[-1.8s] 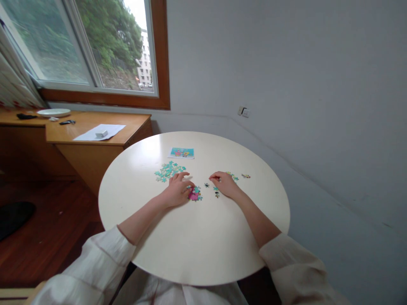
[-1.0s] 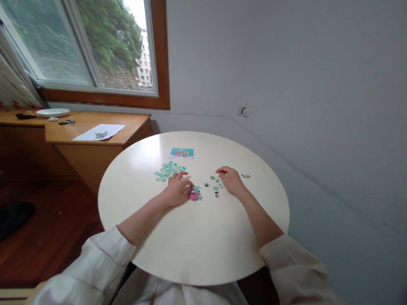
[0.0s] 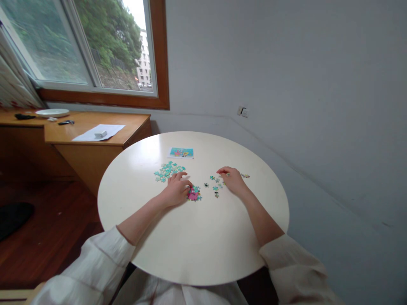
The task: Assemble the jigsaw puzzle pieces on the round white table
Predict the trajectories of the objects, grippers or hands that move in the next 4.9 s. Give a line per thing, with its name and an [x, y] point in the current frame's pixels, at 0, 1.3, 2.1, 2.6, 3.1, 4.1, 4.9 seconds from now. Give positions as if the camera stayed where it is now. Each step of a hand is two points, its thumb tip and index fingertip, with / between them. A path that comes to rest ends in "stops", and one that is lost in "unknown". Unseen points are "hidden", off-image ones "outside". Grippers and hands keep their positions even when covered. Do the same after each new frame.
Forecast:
pale turquoise puzzle piece: [221, 186] [221, 186] [221, 186] [219, 186] [220, 185] [220, 182] [199, 183]
right hand: [222, 173]/[217, 174] [222, 175]/[218, 175] [222, 188]/[220, 182] [220, 189]/[219, 185] [222, 189]/[219, 185] [219, 188]/[221, 185] [198, 184]/[199, 182]

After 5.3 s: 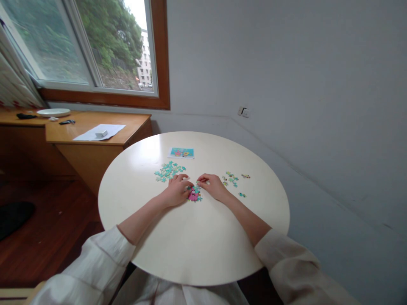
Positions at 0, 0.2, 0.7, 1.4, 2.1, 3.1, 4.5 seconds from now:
left hand: [189, 190]/[194, 187] [188, 190]/[194, 187] [189, 191]/[194, 187] [195, 195]/[198, 187] [193, 191]/[197, 185] stops
right hand: [198, 184]/[197, 183] [198, 183]/[197, 183] [198, 185]/[199, 185] [209, 174]/[211, 177] [211, 175]/[211, 178] [220, 174]/[216, 174] [218, 181]/[215, 179]

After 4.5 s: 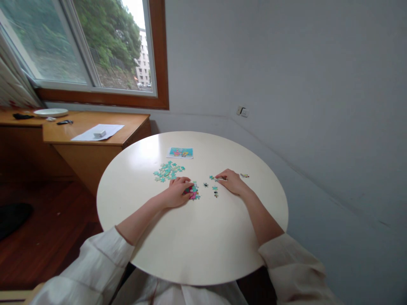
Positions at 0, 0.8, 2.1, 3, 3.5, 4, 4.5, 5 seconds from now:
turquoise patterned puzzle piece: [216, 180] [216, 180] [216, 180] [216, 179] [214, 178] [212, 176] [202, 185] [199, 199]
right hand: [219, 181]/[215, 179] [219, 181]/[218, 180] [218, 182]/[218, 181] [216, 180]/[213, 178] [214, 180]/[211, 177] [212, 180]/[209, 176] [200, 187]/[202, 185] [198, 200]/[198, 199]

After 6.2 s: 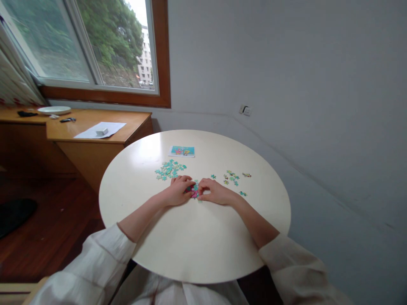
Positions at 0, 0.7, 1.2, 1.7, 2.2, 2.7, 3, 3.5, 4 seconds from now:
left hand: [193, 192]/[196, 186] [193, 192]/[196, 186] [193, 192]/[196, 185] [193, 192]/[196, 185] [193, 192]/[196, 185] [193, 192]/[196, 186] [193, 192]/[196, 186] [199, 201]/[200, 185] [200, 200]/[201, 182]
right hand: [199, 198]/[200, 197] [200, 195]/[200, 194] [200, 195]/[201, 196] [201, 194]/[201, 193] [201, 198]/[199, 197] [204, 191]/[199, 194] [204, 192]/[200, 197] [213, 179]/[208, 183] [214, 180]/[209, 182]

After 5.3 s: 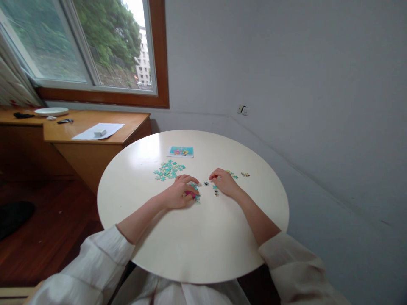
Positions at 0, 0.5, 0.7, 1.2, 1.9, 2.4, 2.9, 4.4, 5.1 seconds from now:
black and teal puzzle piece: [206, 184] [206, 184] [206, 183] [206, 183] [206, 183] [205, 183] [205, 184] [204, 185] [197, 188]
left hand: [191, 196]/[199, 197] [190, 186]/[196, 186] [190, 189]/[195, 188] [192, 190]/[192, 186] [192, 188]/[193, 185] [191, 190]/[192, 186] [191, 190]/[192, 186] [191, 190]/[193, 186] [193, 188]/[196, 189]
right hand: [214, 179]/[209, 181] [205, 186]/[204, 180] [205, 185]/[205, 182] [206, 184]/[204, 182] [206, 185]/[205, 184] [206, 185]/[205, 183] [206, 186]/[206, 184] [205, 187]/[204, 184] [199, 189]/[199, 189]

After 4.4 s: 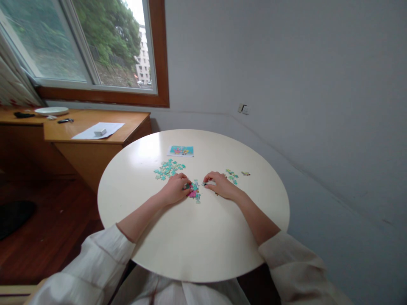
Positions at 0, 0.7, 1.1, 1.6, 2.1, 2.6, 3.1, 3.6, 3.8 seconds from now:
black and teal puzzle piece: [204, 184] [197, 188] [197, 188] [199, 192] [203, 198] stops
left hand: [191, 189]/[193, 185] [193, 187]/[196, 188] [192, 189]/[195, 191] [194, 191]/[197, 194] stops
right hand: [206, 186]/[204, 184] [200, 188]/[199, 188] [199, 188]/[199, 188] [199, 190]/[199, 191] [202, 197]/[202, 196] stops

